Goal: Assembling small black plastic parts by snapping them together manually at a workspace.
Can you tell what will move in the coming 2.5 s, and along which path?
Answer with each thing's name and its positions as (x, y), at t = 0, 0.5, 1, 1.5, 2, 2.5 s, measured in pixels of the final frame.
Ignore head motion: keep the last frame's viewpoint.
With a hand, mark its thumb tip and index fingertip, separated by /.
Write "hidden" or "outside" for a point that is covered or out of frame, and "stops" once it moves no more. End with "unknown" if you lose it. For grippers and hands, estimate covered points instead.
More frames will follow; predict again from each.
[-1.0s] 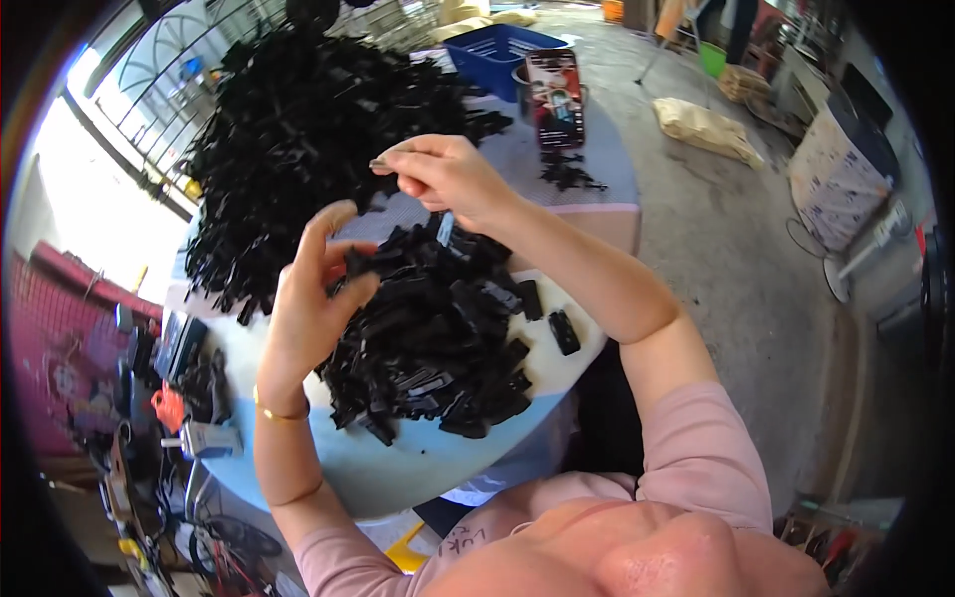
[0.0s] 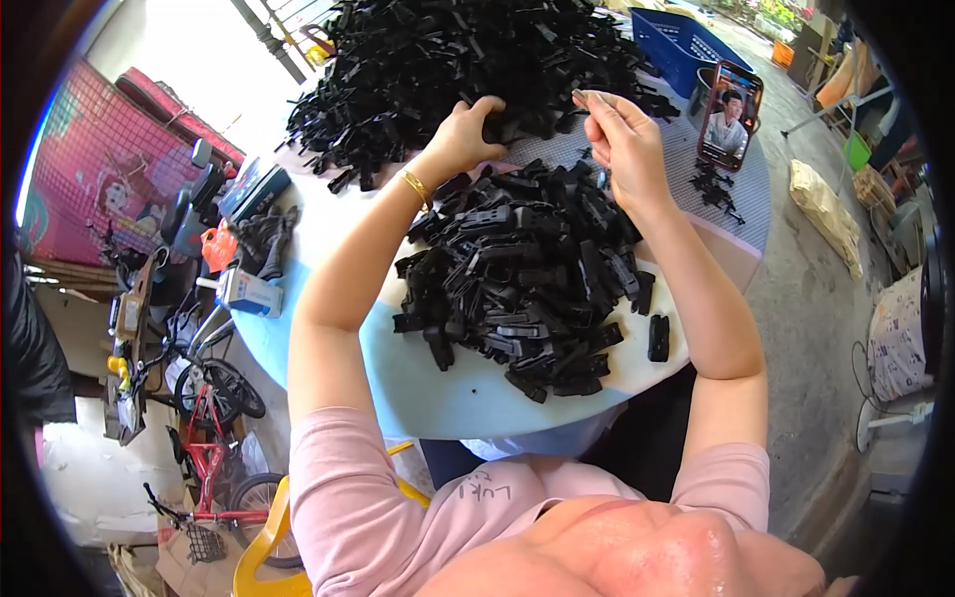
small knife with light blue handle: (594, 122) (545, 155) (544, 145) (541, 155) (549, 142) (581, 205)
small black plastic part: (494, 127) (518, 144) (513, 132) (507, 146) (521, 151) (537, 158)
left hand: (495, 157)/(499, 111) (531, 176)/(510, 114) (528, 155)/(521, 111) (523, 157)/(513, 131) (534, 177)/(528, 86) (513, 170)/(530, 156)
right hand: (593, 100)/(575, 98) (539, 145)/(539, 137) (550, 131)/(535, 130) (533, 150)/(524, 151) (526, 156)/(529, 131) (555, 139)/(530, 127)

